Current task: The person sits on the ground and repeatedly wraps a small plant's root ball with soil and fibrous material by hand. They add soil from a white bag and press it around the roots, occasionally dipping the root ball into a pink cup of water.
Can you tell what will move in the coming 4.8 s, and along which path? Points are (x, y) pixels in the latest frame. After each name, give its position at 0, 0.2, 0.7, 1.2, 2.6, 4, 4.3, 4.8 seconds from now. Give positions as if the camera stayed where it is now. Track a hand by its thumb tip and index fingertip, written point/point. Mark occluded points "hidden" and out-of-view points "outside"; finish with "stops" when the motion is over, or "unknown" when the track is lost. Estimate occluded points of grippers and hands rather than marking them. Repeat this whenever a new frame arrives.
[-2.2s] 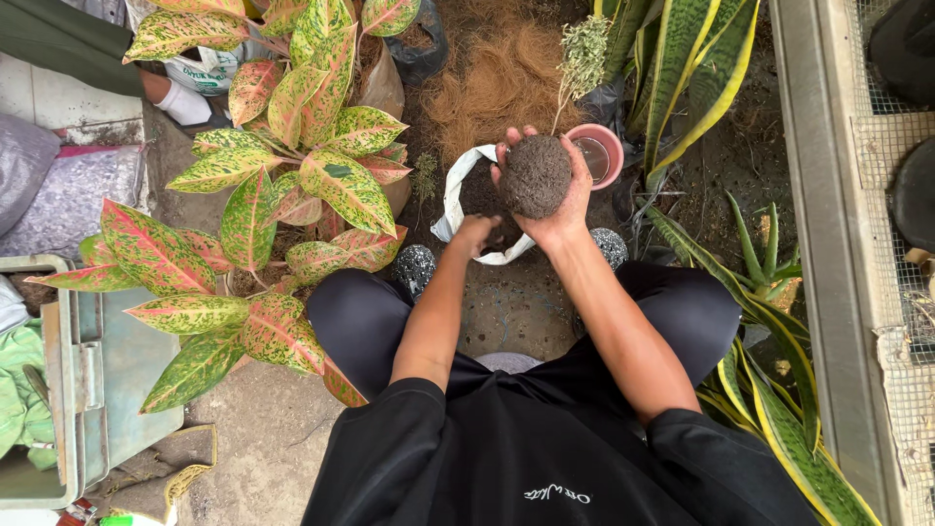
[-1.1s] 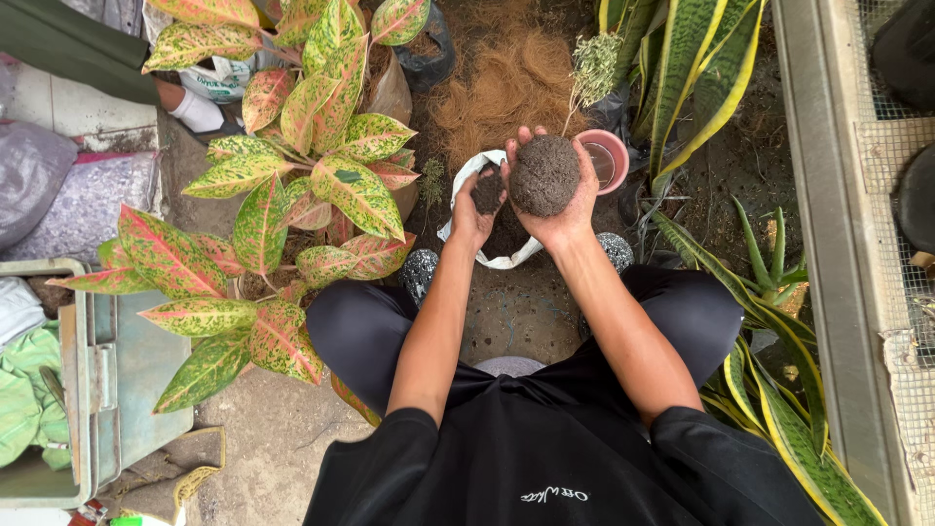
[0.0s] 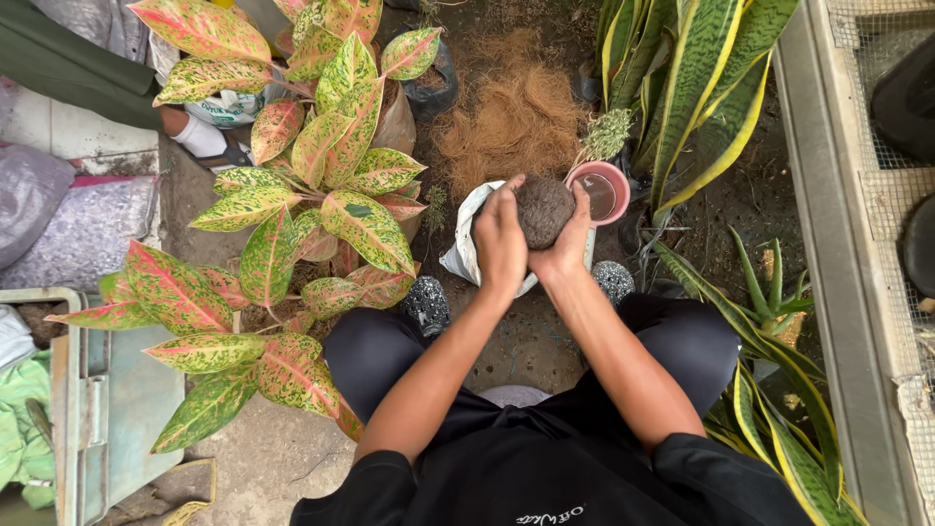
small plant with soil root ball: (542, 210) (542, 212) (539, 210) (536, 209) (542, 216) (551, 223) (539, 229) (536, 229)
left hand: (506, 194)/(520, 179) (511, 203)/(515, 184) (529, 210)/(508, 181) (489, 188)/(484, 160) (511, 187)/(539, 165) (536, 197)/(547, 168) (495, 184)/(524, 155) (505, 177)/(527, 173)
right hand: (579, 186)/(541, 180) (570, 189)/(541, 186) (562, 191)/(539, 189) (565, 182)/(536, 177) (554, 182)/(532, 177) (564, 196)/(538, 191) stops

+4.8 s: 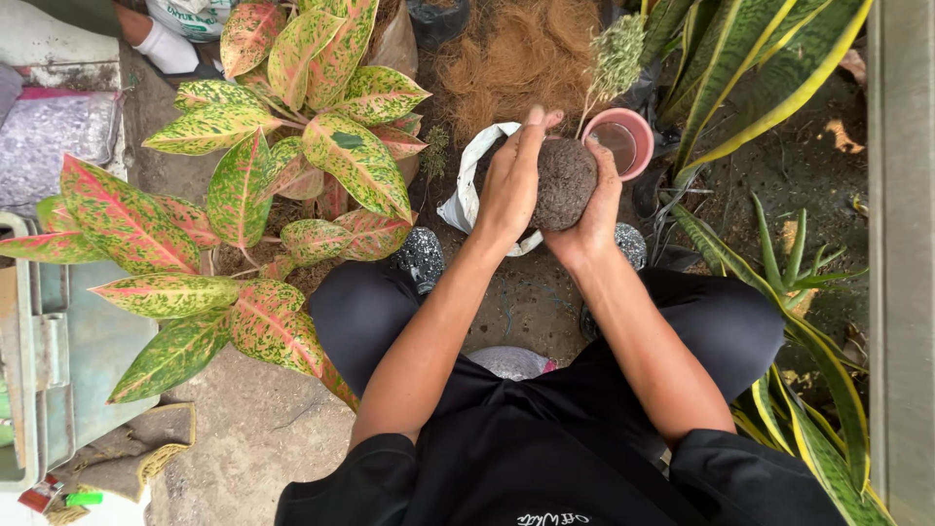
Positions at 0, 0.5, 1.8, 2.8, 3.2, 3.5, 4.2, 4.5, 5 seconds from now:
small plant with soil root ball: (561, 184) (558, 177) (560, 175) (548, 172) (563, 170) (556, 184) (557, 180) (548, 178) (553, 161)
left hand: (531, 116)/(555, 114) (552, 126)/(569, 132) (553, 111)/(576, 131) (547, 113)/(544, 124) (583, 136)/(567, 112) (533, 102)/(540, 105) (576, 127)/(558, 141) (557, 113)/(547, 131) (579, 134)/(551, 131)
right hand: (593, 142)/(558, 140) (601, 137)/(564, 125) (603, 141)/(574, 130) (617, 118)/(557, 119) (602, 138)/(569, 134) (597, 140)/(565, 138) (597, 150)/(564, 138) (604, 140)/(547, 132) (594, 149)/(560, 135)

